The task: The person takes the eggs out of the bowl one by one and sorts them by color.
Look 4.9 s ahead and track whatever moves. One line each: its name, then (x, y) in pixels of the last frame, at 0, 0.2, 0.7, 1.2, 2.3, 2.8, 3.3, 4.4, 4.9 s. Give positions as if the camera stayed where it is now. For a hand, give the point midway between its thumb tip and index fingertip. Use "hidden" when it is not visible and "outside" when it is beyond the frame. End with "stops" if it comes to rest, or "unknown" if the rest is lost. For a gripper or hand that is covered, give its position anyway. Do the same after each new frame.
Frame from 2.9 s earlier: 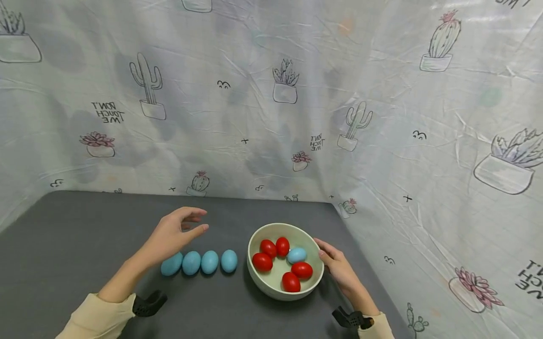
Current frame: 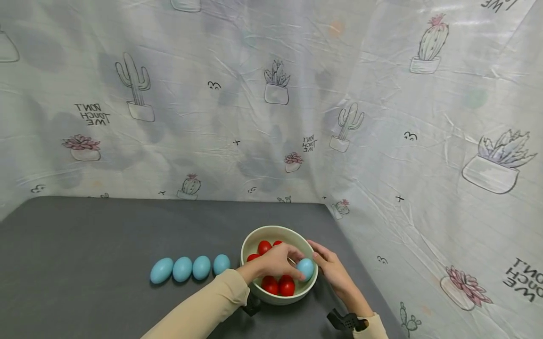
light blue egg: (305, 269) (305, 271) (295, 250) (228, 232) (130, 266) (135, 270) (140, 273) stops
left hand: (303, 272) (303, 274) (295, 250) (223, 228) (125, 264) (133, 268) stops

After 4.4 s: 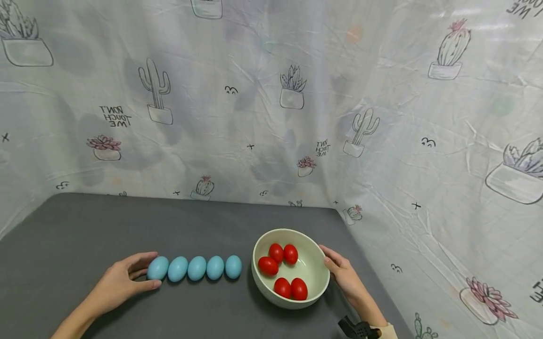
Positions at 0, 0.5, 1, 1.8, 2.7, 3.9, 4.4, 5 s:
left hand: (154, 269) (153, 267) (231, 237) (301, 271) (306, 285) (309, 289) stops

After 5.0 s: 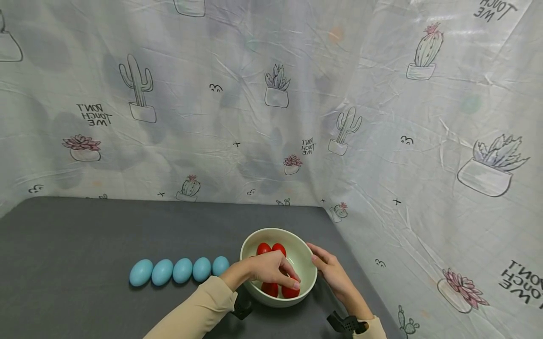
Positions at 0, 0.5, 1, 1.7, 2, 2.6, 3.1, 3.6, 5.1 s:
red egg: (290, 289) (293, 288) (294, 285) (265, 252) (231, 267) (212, 285) (217, 296) (222, 301) (221, 302)
left hand: (297, 289) (300, 290) (298, 294) (269, 254) (236, 269) (215, 285) (220, 297) (224, 304) (226, 305)

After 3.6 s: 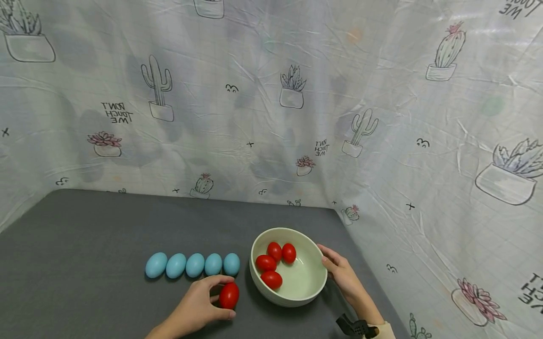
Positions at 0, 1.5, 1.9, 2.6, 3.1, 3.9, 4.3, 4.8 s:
left hand: (232, 299) (233, 300) (233, 300) (232, 298) (233, 299) (238, 272) (275, 249) (292, 250)

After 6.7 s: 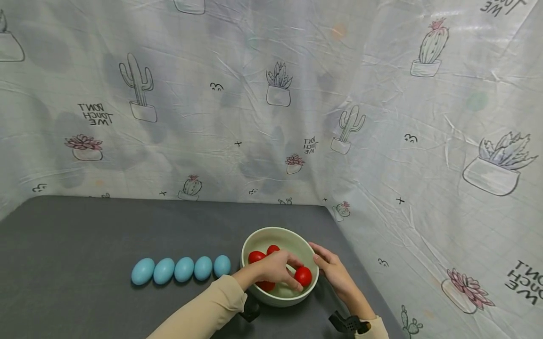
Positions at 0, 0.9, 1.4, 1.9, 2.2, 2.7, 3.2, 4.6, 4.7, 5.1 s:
red egg: (303, 277) (299, 267) (274, 247) (221, 257) (201, 267) (195, 281) (196, 288) (197, 299) stops
left hand: (301, 281) (299, 270) (272, 249) (221, 261) (202, 271) (194, 284) (196, 292) (197, 304) stops

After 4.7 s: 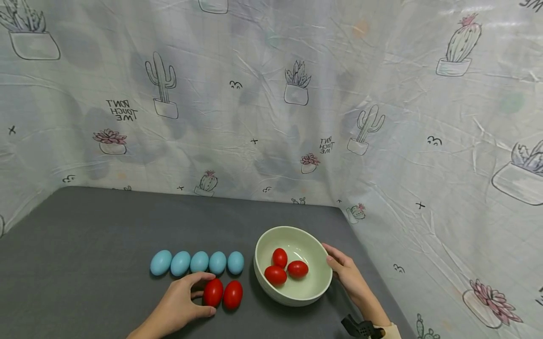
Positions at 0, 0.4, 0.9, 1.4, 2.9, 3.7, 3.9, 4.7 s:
red egg: (298, 269) (298, 269) (298, 269) (298, 269) (307, 275) (311, 277) (312, 277) (316, 262)
left hand: (212, 297) (213, 297) (212, 285) (245, 254) (303, 276) (311, 282) (312, 283) (319, 267)

